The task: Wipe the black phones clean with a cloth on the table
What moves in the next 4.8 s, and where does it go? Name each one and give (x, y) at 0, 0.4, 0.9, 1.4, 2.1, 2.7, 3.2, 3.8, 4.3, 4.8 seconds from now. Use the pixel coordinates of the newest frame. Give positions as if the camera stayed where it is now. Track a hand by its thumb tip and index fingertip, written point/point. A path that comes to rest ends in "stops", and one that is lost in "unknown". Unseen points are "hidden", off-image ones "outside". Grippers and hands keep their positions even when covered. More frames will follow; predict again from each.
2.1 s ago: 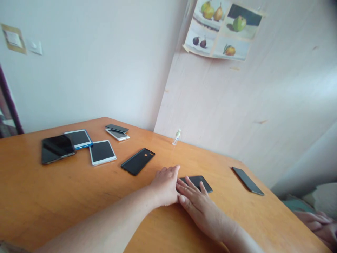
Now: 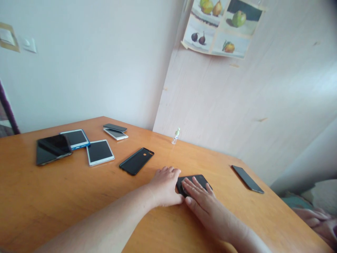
small white cloth: (184, 188) (199, 181) (199, 178) (193, 180) (201, 184) (201, 186) (203, 183) (205, 186) (201, 182) hidden
left hand: (183, 198)/(181, 177) (182, 198)/(181, 174) (182, 198)/(180, 167) (181, 197)/(180, 172) (182, 198)/(181, 175) (182, 198)/(181, 179) stops
right hand: (188, 200)/(183, 184) (197, 182)/(197, 175) (198, 180)/(197, 174) (194, 187)/(191, 177) (201, 189)/(199, 181) (201, 196)/(198, 186) (205, 192)/(201, 183) (205, 194)/(203, 186) (201, 192)/(198, 180) (194, 195)/(189, 179)

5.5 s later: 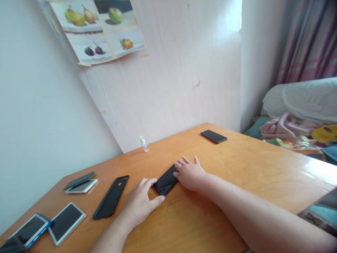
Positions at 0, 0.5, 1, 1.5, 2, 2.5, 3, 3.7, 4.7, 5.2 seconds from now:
black phone: (168, 179) (168, 180) (170, 178) (170, 178) (169, 179) (165, 181) (165, 181) (164, 183) stops
small white cloth: hidden hidden hidden hidden (179, 170) (174, 180) (172, 179) (176, 179) (176, 176) (152, 189)
left hand: (161, 197)/(159, 183) (161, 197)/(155, 178) (160, 196)/(153, 176) (160, 198)/(154, 177) (162, 198)/(156, 178) (152, 193)/(154, 179) (168, 193)/(170, 183) (196, 203)/(184, 180) (200, 194)/(185, 173) (169, 204)/(156, 187)
right hand: (175, 173)/(174, 165) (171, 175)/(169, 168) (157, 193)/(151, 188) (160, 196)/(154, 186) (182, 159)/(182, 166) (181, 161)/(181, 166) (179, 166)/(178, 169) (180, 168)/(176, 170) stops

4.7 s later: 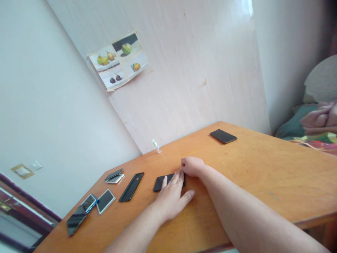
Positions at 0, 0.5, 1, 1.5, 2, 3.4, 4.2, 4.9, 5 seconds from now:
small white cloth: (180, 175) (160, 184) (179, 182) (181, 181) (161, 180) (162, 178) (168, 180) (164, 177) (173, 176)
left hand: (194, 191)/(185, 172) (169, 197)/(162, 183) (190, 201)/(181, 180) (196, 202)/(184, 180) (173, 189)/(164, 178) (172, 184)/(163, 176) (179, 193)/(169, 179) (176, 186)/(167, 176) (188, 189)/(178, 174)

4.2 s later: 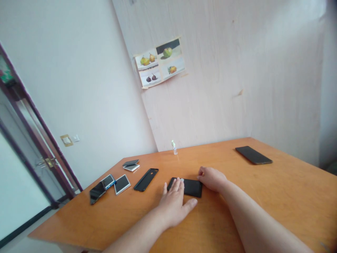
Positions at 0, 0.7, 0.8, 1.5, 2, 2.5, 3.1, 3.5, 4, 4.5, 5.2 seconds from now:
black phone: (184, 187) (185, 187) (185, 187) (185, 187) (186, 187) (185, 186) (186, 186) (178, 184) stops
small white cloth: (181, 183) (178, 179) (187, 180) (186, 183) (171, 183) (192, 189) (204, 193) (182, 185) (170, 177) (183, 185) (189, 184)
left hand: (195, 200)/(184, 182) (192, 192)/(181, 178) (205, 199)/(194, 181) (203, 206)/(190, 184) (185, 199)/(174, 183) (208, 215)/(197, 188) (226, 237)/(212, 195) (191, 199)/(182, 183) (182, 188)/(173, 176) (192, 200)/(185, 182) (199, 200)/(192, 181)

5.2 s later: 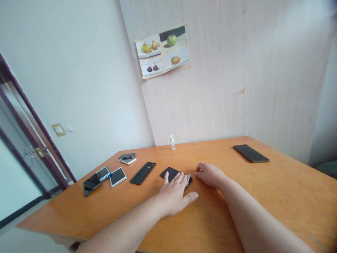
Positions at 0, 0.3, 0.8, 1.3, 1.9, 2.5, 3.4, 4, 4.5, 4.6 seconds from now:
black phone: (176, 178) (176, 178) (176, 178) (180, 181) (184, 184) (187, 184) (180, 186) stops
small white cloth: (187, 179) (169, 170) (186, 176) (173, 173) (173, 178) (176, 182) (186, 179) (188, 178) (195, 174) (188, 175)
left hand: (197, 195)/(190, 176) (178, 175)/(171, 166) (193, 188)/(188, 172) (180, 175)/(176, 171) (174, 172)/(172, 178) (178, 197)/(177, 181) (176, 203)/(173, 185) (178, 202)/(176, 176) stops
right hand: (198, 174)/(198, 172) (198, 174)/(198, 172) (198, 174)/(198, 172) (198, 174)/(198, 172) (199, 170)/(199, 172) (199, 166)/(199, 169) (190, 181)/(186, 182) (190, 181)/(189, 183) (195, 180)/(194, 178) (189, 183)/(186, 180)

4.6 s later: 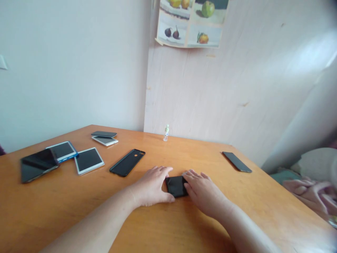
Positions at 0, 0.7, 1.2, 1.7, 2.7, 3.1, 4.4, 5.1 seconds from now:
black phone: (183, 186) (184, 180) (180, 178) (178, 175) (172, 229) (172, 234) (175, 235) (173, 237)
small white cloth: (186, 174) (178, 173) (186, 167) (180, 169) (177, 239) (195, 213) (180, 235) outside
left hand: (173, 202)/(173, 171) (169, 189)/(171, 169) (173, 188)/(169, 167) (171, 183)/(168, 167) outside/(152, 218) outside/(159, 225) outside/(160, 225) outside/(158, 221)
right hand: (188, 184)/(182, 179) (174, 191)/(169, 182) (181, 178)/(180, 175) (178, 183)/(175, 176) outside/(167, 243) (196, 234)/(184, 214) outside/(171, 239) outside

